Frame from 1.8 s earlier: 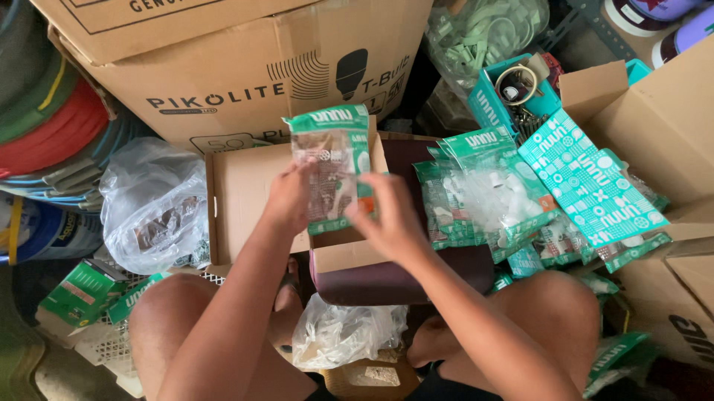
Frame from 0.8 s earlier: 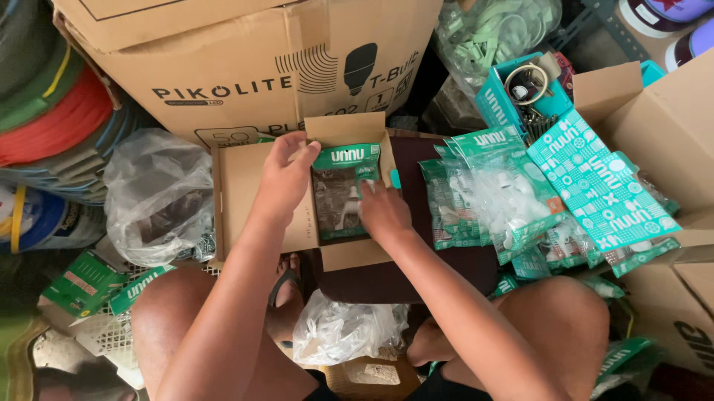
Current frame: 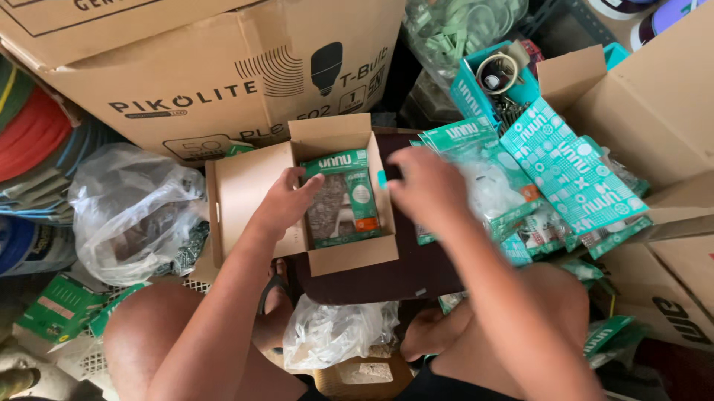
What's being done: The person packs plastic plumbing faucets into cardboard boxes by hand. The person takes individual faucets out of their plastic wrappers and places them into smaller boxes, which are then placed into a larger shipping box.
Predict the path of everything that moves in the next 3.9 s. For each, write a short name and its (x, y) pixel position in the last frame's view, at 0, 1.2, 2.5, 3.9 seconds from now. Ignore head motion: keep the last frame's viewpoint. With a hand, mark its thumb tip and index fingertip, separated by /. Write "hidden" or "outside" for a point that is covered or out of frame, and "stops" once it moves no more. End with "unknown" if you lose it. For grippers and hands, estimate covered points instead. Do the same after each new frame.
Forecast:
faucet in green and clear packet: (485, 176) (343, 180) (355, 197) hidden
faucet in green and clear packet: hidden (486, 179) (490, 179) (346, 195)
left hand: (322, 178)/(303, 174) (321, 166)/(324, 172) (333, 163)/(332, 160) (324, 193)/(310, 166)
right hand: (391, 184)/(394, 161) (378, 204)/(381, 199) (485, 183)/(487, 185) (379, 202)/(377, 180)

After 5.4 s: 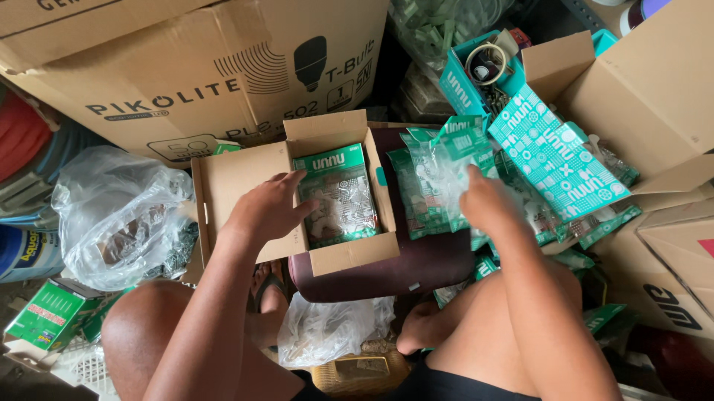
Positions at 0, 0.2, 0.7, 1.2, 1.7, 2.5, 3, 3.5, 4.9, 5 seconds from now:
faucet in green and clear packet: (469, 178) (481, 176) (339, 195) (337, 197) (336, 199) (343, 201) (343, 201) hidden hidden hidden
faucet in green and clear packet: hidden (457, 173) (457, 173) (457, 173) (457, 173) (460, 171) (459, 142) (327, 184) (345, 192) (345, 191)
faucet in green and clear packet: hidden hidden hidden hidden hidden hidden (440, 178) (440, 178) (463, 154) (463, 148)
left hand: (309, 203)/(300, 173) (310, 191)/(299, 172) (307, 183)/(301, 175) (329, 223)/(329, 216) (319, 207)/(327, 185) (318, 204)/(309, 166) (345, 163)/(335, 162) (318, 149)/(330, 142) (363, 237)/(354, 189) (364, 235)/(353, 189)
right hand: (464, 195)/(471, 171) (507, 171)/(493, 154) (378, 192)/(357, 195) (357, 212)/(342, 187) (359, 194)/(333, 180) (458, 182)/(465, 175) (474, 155)/(481, 145) (341, 211)/(337, 188) (486, 162)/(483, 161) (494, 157)/(494, 154)

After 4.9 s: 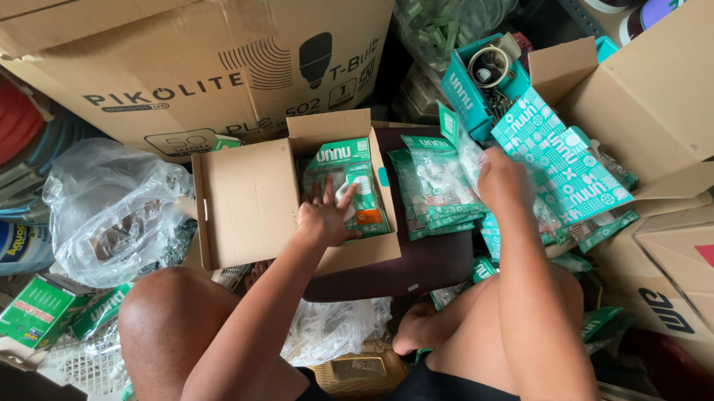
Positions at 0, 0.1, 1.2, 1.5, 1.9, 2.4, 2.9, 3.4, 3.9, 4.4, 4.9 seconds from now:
faucet in green and clear packet: (466, 154) (467, 148) (339, 182) (340, 186) (340, 187) (343, 187) (344, 189) (344, 189) hidden hidden hidden
faucet in green and clear packet: (440, 182) (440, 182) (440, 182) (440, 182) (440, 182) (440, 182) (438, 181) (428, 183) (360, 201) (345, 183) (338, 188)
left hand: (362, 235)/(354, 186) (364, 234)/(353, 187) (324, 185)/(303, 174) (349, 218)/(334, 169) (339, 223)/(336, 179) (351, 236)/(331, 174) (336, 200)/(318, 161) (302, 128)/(298, 126) (344, 174)/(342, 173) (335, 190)/(328, 138) (345, 225)/(332, 164)
right hand: (489, 163)/(485, 162) (497, 158)/(496, 155) (370, 202)/(379, 166) (363, 205)/(361, 183) (357, 215)/(359, 186) (386, 205)/(384, 180) (467, 186)/(447, 170) (468, 189)/(444, 180) (407, 157)/(404, 130) (355, 225)/(353, 188) (347, 227)/(352, 185)

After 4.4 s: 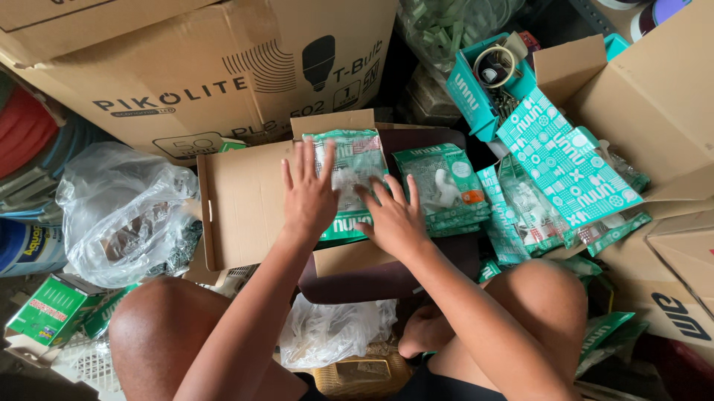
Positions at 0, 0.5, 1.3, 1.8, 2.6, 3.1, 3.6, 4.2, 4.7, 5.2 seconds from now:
faucet in green and clear packet: (442, 184) (442, 184) (439, 188) (450, 147) (424, 122) (348, 188) stops
faucet in green and clear packet: hidden hidden hidden (441, 199) (441, 199) (441, 199) (441, 199) (437, 166) (406, 153) (407, 136)
left hand: (339, 192)/(332, 140) (348, 227)/(335, 166) (350, 204)/(326, 162) (326, 202)/(312, 166) (321, 190)/(309, 158) (344, 212)/(334, 165) (358, 236)/(359, 182) (360, 229)/(351, 170) (336, 177)/(323, 157) (320, 147)/(308, 145)
right hand: (359, 227)/(357, 190) (351, 229)/(356, 187) (427, 212)/(443, 173) (481, 165)/(478, 158) (460, 166)/(455, 151) (376, 210)/(387, 199) (384, 215)/(389, 183) (458, 186)/(452, 170) (441, 176)/(438, 155) (439, 181)/(438, 153)

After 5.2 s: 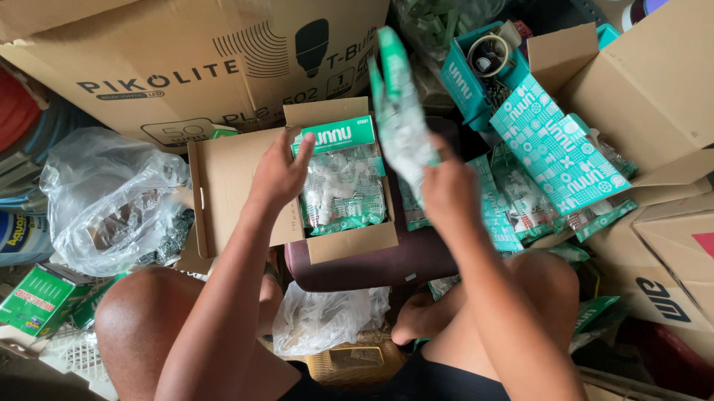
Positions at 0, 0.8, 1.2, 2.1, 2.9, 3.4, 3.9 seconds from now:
faucet in green and clear packet: (402, 114) (339, 173) (347, 169) (355, 168) (347, 163) stops
left hand: (312, 132)/(301, 130) (342, 173)/(324, 140) (354, 183)/(332, 153) (356, 234)/(342, 153) (357, 222)/(340, 150) (348, 215)/(323, 151) (348, 205)/(319, 139)
right hand: (432, 167)/(432, 140) (338, 241)/(345, 206) (361, 218)/(362, 180) (371, 222)/(360, 148) (355, 226)/(341, 152) (353, 202)/(349, 151) (345, 195)/(347, 142)

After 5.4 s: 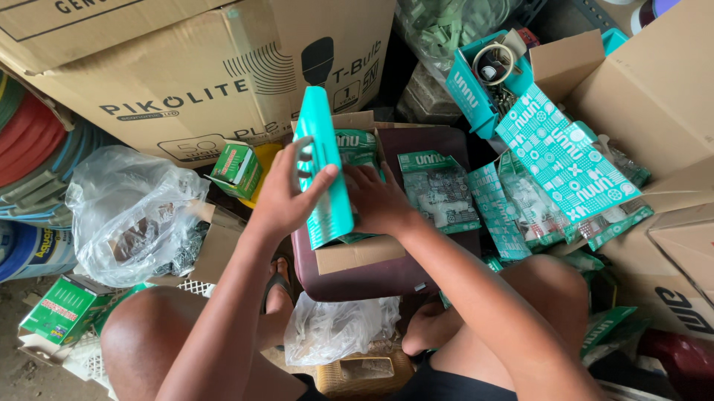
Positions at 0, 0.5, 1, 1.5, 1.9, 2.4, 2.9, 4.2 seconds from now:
left hand: (337, 166)/(309, 138) (365, 177)/(341, 140) (387, 220)/(388, 149) (315, 224)/(318, 150) (353, 224)/(348, 154) (328, 229)/(315, 157) (355, 214)/(326, 139) (377, 219)/(367, 172)
right hand: (342, 225)/(339, 185) (371, 213)/(369, 190) (392, 265)/(371, 209) (361, 223)/(360, 204) (356, 218)/(357, 177) (336, 160)/(333, 132) (344, 179)/(339, 138) (383, 177)/(390, 171)

